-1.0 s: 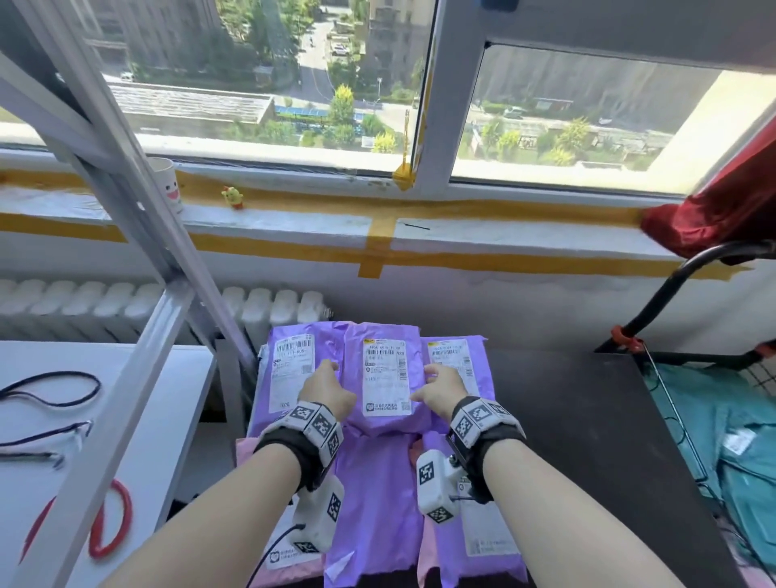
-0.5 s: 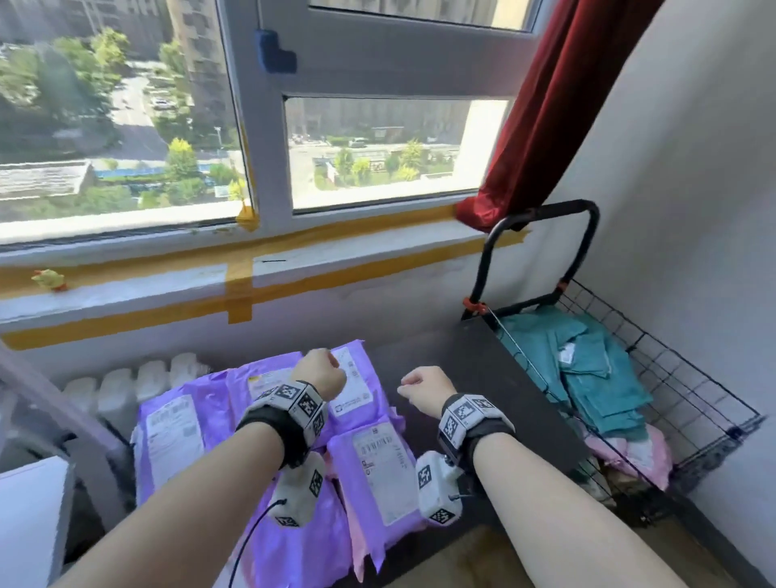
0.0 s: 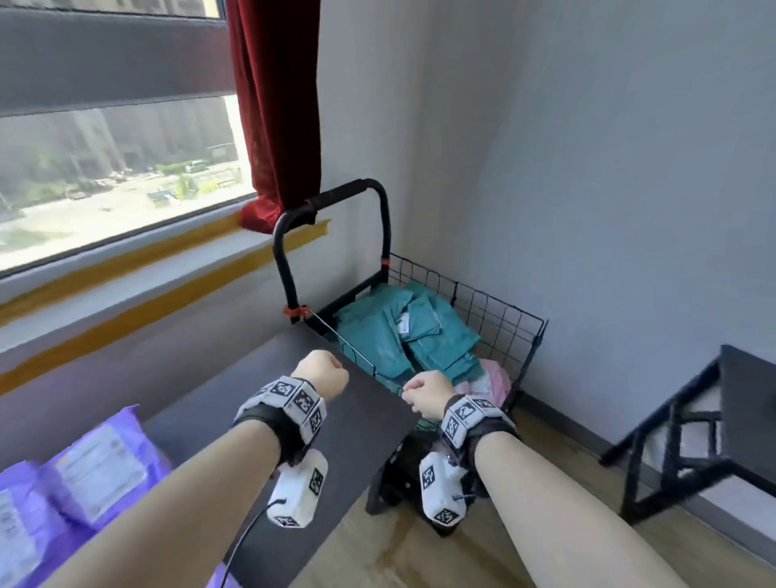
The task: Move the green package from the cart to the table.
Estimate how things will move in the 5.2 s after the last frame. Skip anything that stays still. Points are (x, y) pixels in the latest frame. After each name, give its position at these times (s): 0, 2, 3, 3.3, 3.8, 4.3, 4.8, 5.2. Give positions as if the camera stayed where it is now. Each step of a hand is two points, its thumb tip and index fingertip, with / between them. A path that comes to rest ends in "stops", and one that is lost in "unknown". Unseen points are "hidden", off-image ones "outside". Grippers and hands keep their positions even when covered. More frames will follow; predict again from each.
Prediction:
long green mailer package: (373, 333) (372, 346) (413, 284) (408, 287) (314, 400) outside outside outside
left hand: (341, 375)/(347, 380) (354, 348)/(347, 355) (389, 299)/(386, 288) (383, 309)/(378, 292) (289, 463)/(259, 440) outside outside outside
right hand: (404, 399)/(403, 402) (396, 340)/(394, 341) (437, 295)/(434, 280) (437, 303)/(428, 283) (356, 393)/(333, 367) outside/(81, 565) outside outside

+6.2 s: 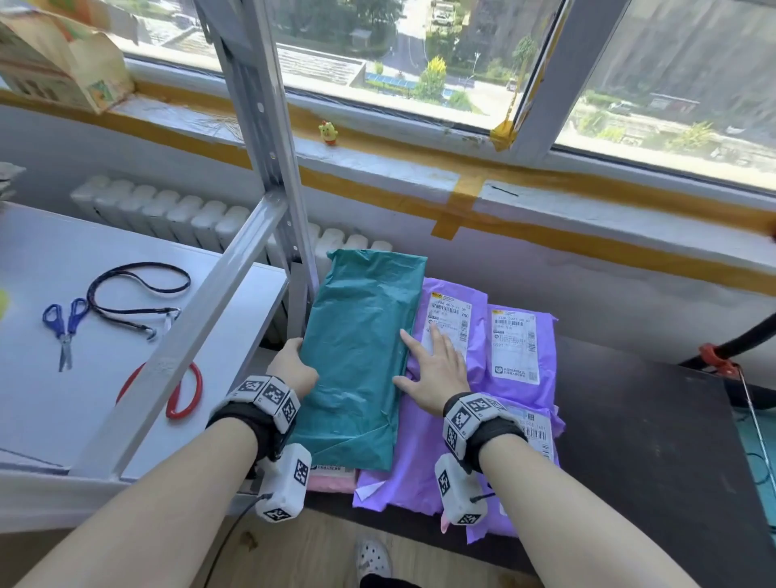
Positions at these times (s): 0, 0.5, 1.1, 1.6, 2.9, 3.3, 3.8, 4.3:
long green mailer package: (358, 356) (371, 364) (353, 329) stops
green mailer package with folded end: (771, 475) (771, 475) (771, 475) (771, 475) (771, 475) (765, 479) outside outside
left hand: (314, 376)/(306, 344) (316, 372)/(320, 338) (509, 473)/(522, 451) outside outside (748, 507)/(730, 492) (746, 502)/(725, 483) outside
right hand: (397, 376)/(403, 328) (406, 377)/(416, 332) (609, 549)/(621, 508) outside outside outside outside outside

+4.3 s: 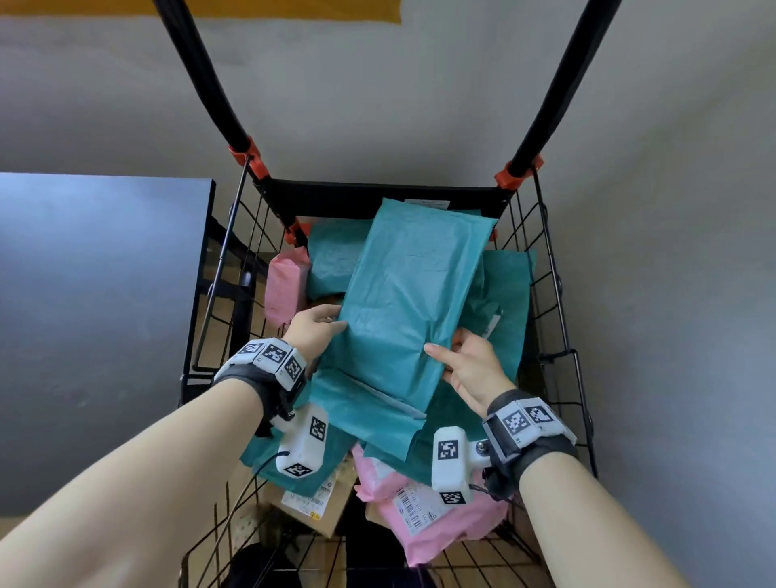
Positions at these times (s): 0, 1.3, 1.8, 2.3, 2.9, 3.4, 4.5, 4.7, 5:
green mailer package with folded end: (400, 321) outside outside outside outside outside stops
left hand: (345, 324)/(342, 310) outside outside outside outside outside (158, 545)/(204, 528) (250, 479)/(291, 467) (322, 436)/(343, 429)
right hand: (427, 349)/(427, 335) outside outside outside outside outside outside outside/(400, 574) (400, 500)/(405, 505)

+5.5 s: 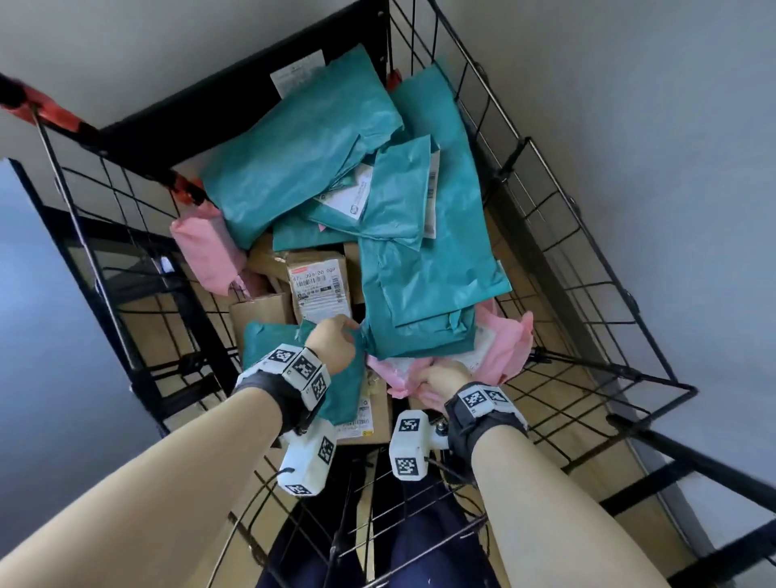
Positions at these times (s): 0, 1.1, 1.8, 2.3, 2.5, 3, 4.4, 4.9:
pink package with white label: (403, 373) (375, 419) outside outside outside outside outside outside
left hand: (346, 348)/(356, 330) (303, 383)/(321, 362) (61, 566)/(92, 530) outside outside outside outside outside
right hand: (405, 380)/(413, 372) (407, 445)/(413, 432) outside outside outside outside outside outside

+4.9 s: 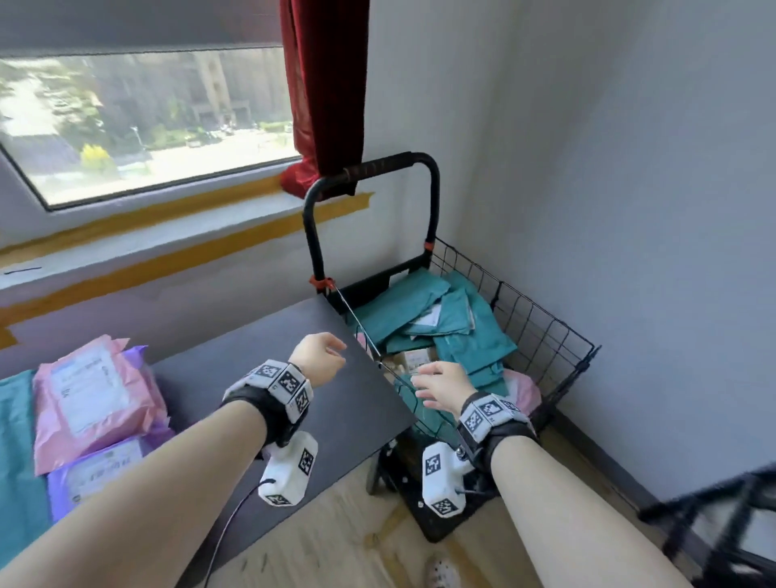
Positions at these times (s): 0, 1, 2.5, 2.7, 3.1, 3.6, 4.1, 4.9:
green mailer package with top flap: (398, 304) (398, 304) (432, 294) (438, 297) (443, 298) (450, 278) (349, 340) outside
left hand: (338, 360)/(345, 352) (426, 310)/(429, 310) (406, 306)/(397, 305) (415, 313)/(408, 312) (419, 310)/(408, 309) (409, 285)/(406, 276) (284, 366)/(270, 346) outside
right hand: (414, 380)/(417, 373) (475, 320)/(474, 320) (445, 316)/(445, 315) (440, 315)/(441, 313) (447, 313)/(448, 306) (462, 289)/(460, 278) (368, 329)/(355, 310) (5, 501)/outside

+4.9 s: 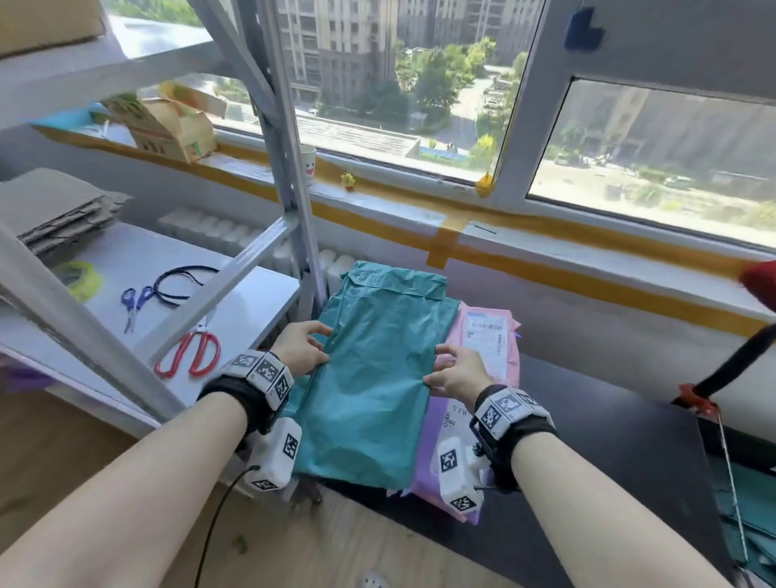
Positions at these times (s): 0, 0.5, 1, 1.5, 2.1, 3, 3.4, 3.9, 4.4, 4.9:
green mailer package with top flap: (373, 373) (360, 328) (351, 322) (351, 322) hidden hidden hidden hidden hidden hidden
left hand: (328, 359)/(332, 338) (321, 329)/(332, 307) (334, 320)/(352, 302) (534, 418)/(558, 410) outside outside outside/(774, 560) outside outside outside
right hand: (427, 384)/(426, 357) (406, 356)/(407, 338) (419, 362)/(430, 350) (603, 545)/(620, 529) outside outside outside outside outside outside

